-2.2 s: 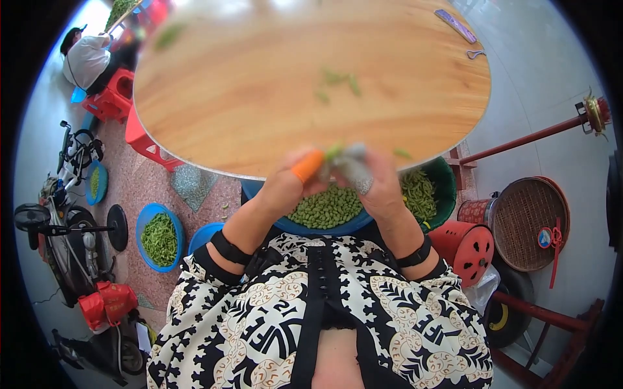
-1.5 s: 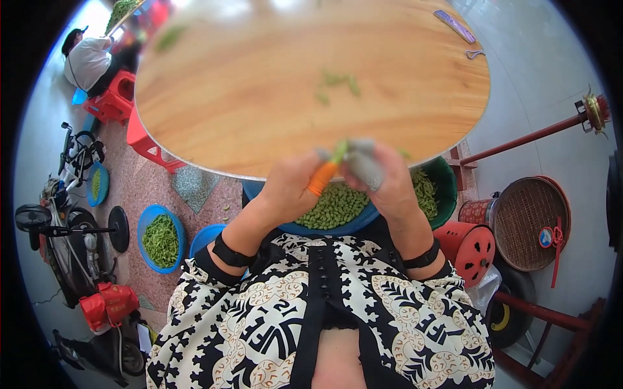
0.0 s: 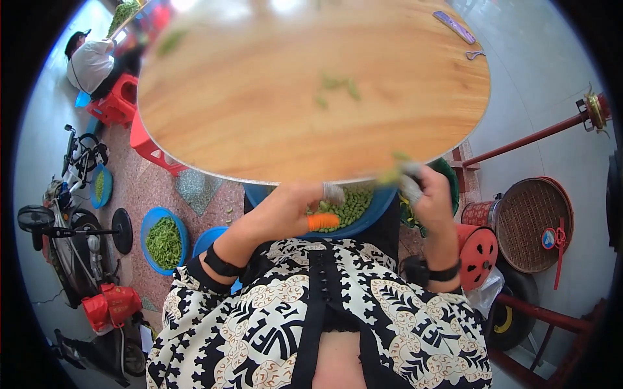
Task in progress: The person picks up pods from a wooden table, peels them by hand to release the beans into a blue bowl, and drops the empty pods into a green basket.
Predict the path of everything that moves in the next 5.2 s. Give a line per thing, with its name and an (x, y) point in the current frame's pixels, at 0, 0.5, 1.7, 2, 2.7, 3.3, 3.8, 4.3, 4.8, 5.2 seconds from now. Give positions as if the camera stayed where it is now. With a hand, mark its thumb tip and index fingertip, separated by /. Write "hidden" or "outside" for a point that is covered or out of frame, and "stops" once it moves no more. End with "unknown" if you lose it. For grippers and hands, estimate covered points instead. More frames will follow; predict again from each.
green bean pod: (321, 102) hidden (339, 160) (338, 161) (343, 165) (334, 179) (345, 184) (358, 194) hidden hidden
left hand: (332, 223)/(336, 202) (331, 102)/(319, 97) (327, 173)/(321, 167) (329, 177)/(324, 171) (333, 178)/(330, 168) (329, 175)/(325, 188) (332, 177)/(335, 187) (335, 203)/(338, 202) (319, 220)/(311, 215) (278, 193)/(283, 186)
right hand: (399, 179)/(397, 170) (386, 140)/(386, 135) (349, 174)/(343, 165) (345, 168)/(340, 164) (348, 179)/(345, 169) (344, 192)/(340, 180) (354, 194)/(351, 185) (370, 199)/(368, 189) (385, 103)/(384, 98) (342, 91)/(340, 87)

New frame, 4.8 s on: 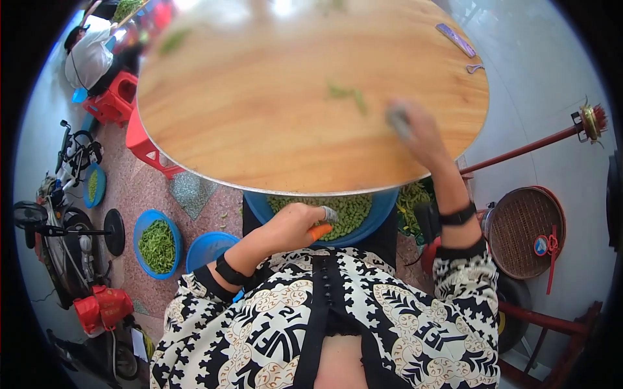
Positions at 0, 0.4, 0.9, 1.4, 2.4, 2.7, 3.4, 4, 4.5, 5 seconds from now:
green bean pod: (336, 91) hidden hidden hidden (341, 164) (344, 165) (346, 170) (349, 165) (341, 171) (345, 176)
left hand: (328, 230)/(319, 225) (289, 204)/(295, 196) (333, 104)/(333, 98) (300, 112)/(294, 108) (317, 171)/(321, 164) (321, 174)/(324, 167) (337, 187)/(323, 182) (344, 183)/(344, 185) (337, 172)/(334, 174) (337, 181)/(340, 182)
right hand: (396, 119)/(395, 114) (353, 104)/(351, 100) (376, 150)/(376, 144) (376, 157)/(375, 146) (357, 177)/(347, 170) (358, 176)/(350, 171) (359, 177)/(352, 175) (360, 175)/(352, 173) (349, 184)/(345, 182) (357, 182)/(355, 180)

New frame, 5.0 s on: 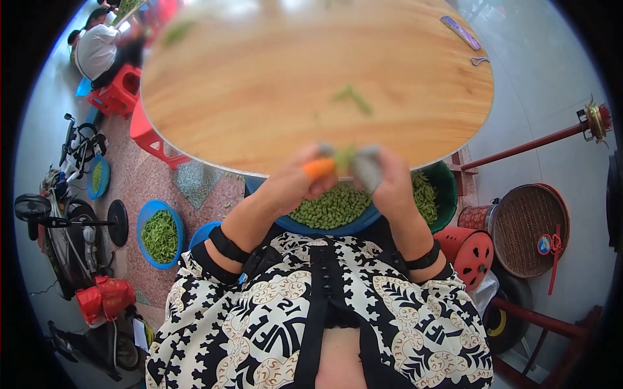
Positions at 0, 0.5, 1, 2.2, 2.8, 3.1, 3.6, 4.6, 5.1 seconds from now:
green bean pod: (344, 159) (351, 164) (350, 168) (344, 176) hidden hidden hidden hidden hidden
green bean pod: (342, 96) (342, 96) (342, 96) (342, 96) (342, 96) (344, 93) (360, 134) (363, 163) (363, 165)
left hand: (335, 163)/(338, 165) (342, 176)/(343, 184) (336, 170)/(340, 183) (331, 183)/(334, 176) (340, 190)/(349, 179) (345, 100)/(336, 92) (349, 129)/(350, 126) (359, 174)/(358, 177) (352, 176)/(349, 165)
right hand: (355, 165)/(353, 162) (359, 167)/(351, 163) (349, 178)/(343, 169) (344, 182)/(339, 173) (452, 205)/(456, 194) (440, 191)/(441, 182) (370, 145)/(362, 132) (374, 172)/(369, 163) (377, 169)/(371, 166)

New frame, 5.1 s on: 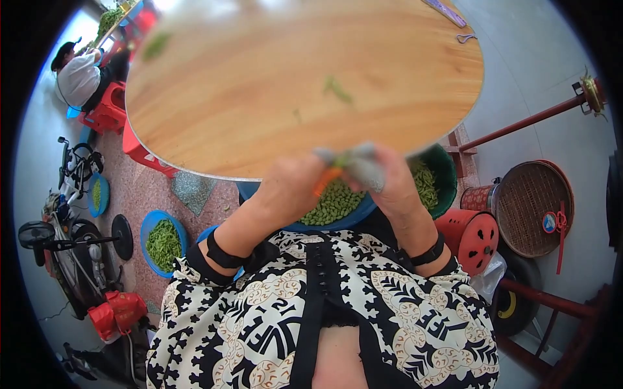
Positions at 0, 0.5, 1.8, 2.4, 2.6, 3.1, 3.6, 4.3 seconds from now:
green bean pod: (341, 160) (340, 160) (327, 182) hidden hidden hidden hidden hidden
green bean pod: (331, 85) (331, 85) (331, 85) (335, 80) (327, 90) (300, 123) (326, 136) (322, 143)
left hand: (331, 173)/(327, 161) (318, 173)/(323, 162) (325, 187)/(326, 179) (325, 79)/(332, 74) (316, 82)/(318, 77) (298, 131)/(293, 124) (312, 146)/(305, 142) (311, 153)/(306, 149)
right hand: (355, 163)/(349, 160) (354, 169)/(346, 167) (341, 187)/(338, 179) (433, 185)/(433, 179) (404, 170)/(405, 162) (433, 144)/(431, 134) (335, 145)/(326, 139) (328, 151)/(322, 147)

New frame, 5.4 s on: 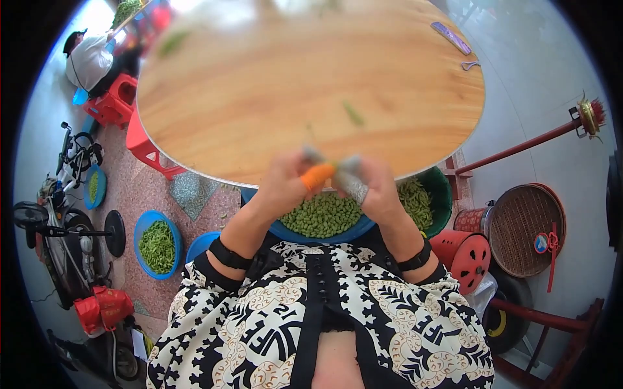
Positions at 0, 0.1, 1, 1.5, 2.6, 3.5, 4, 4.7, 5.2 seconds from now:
green bean pod: (333, 165) (334, 169) (326, 186) (331, 188) hidden hidden hidden hidden hidden
green bean pod: (353, 115) (353, 115) (353, 115) (353, 115) (265, 69) (347, 157) (334, 173) (342, 169) (340, 170)
left hand: (330, 166)/(325, 169) (328, 166)/(326, 173) (321, 188)/(324, 184) (318, 196)/(325, 185) (259, 73)/(265, 68) (343, 165)/(352, 151) (325, 186)/(328, 175) (327, 181)/(327, 169) (333, 187)/(330, 175)
right hand: (338, 179)/(335, 174) (339, 183)/(335, 176) (340, 195)/(337, 184) (348, 187)/(345, 176) (248, 176)/(246, 169) (393, 173)/(383, 168) (357, 169)/(351, 160) (352, 176)/(346, 178) (346, 177)/(342, 176)

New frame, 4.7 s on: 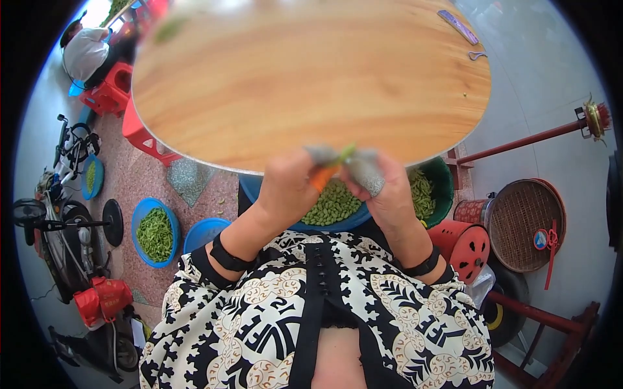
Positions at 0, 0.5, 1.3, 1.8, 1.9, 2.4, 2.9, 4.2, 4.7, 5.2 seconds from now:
green bean pod: (346, 155) (343, 156) (340, 156) (337, 156) (335, 157) (325, 156) (309, 163) (356, 171) hidden hidden
left hand: (330, 167)/(330, 154) (335, 174)/(333, 160) (333, 174)/(333, 166) (324, 166)/(327, 170) (322, 165)/(327, 171) (323, 161)/(330, 155) (306, 154)/(319, 151) (358, 183)/(361, 170) (376, 101)/(416, 125) (297, 33)/(307, 44)
right hand: (357, 163)/(350, 164) (350, 163)/(345, 163) (349, 162)/(346, 158) (340, 171)/(335, 162) (338, 173)/(334, 164) (332, 175)/(330, 167) (328, 174)/(324, 166) (393, 188)/(390, 177) (396, 143)/(399, 118) (378, 4)/outside

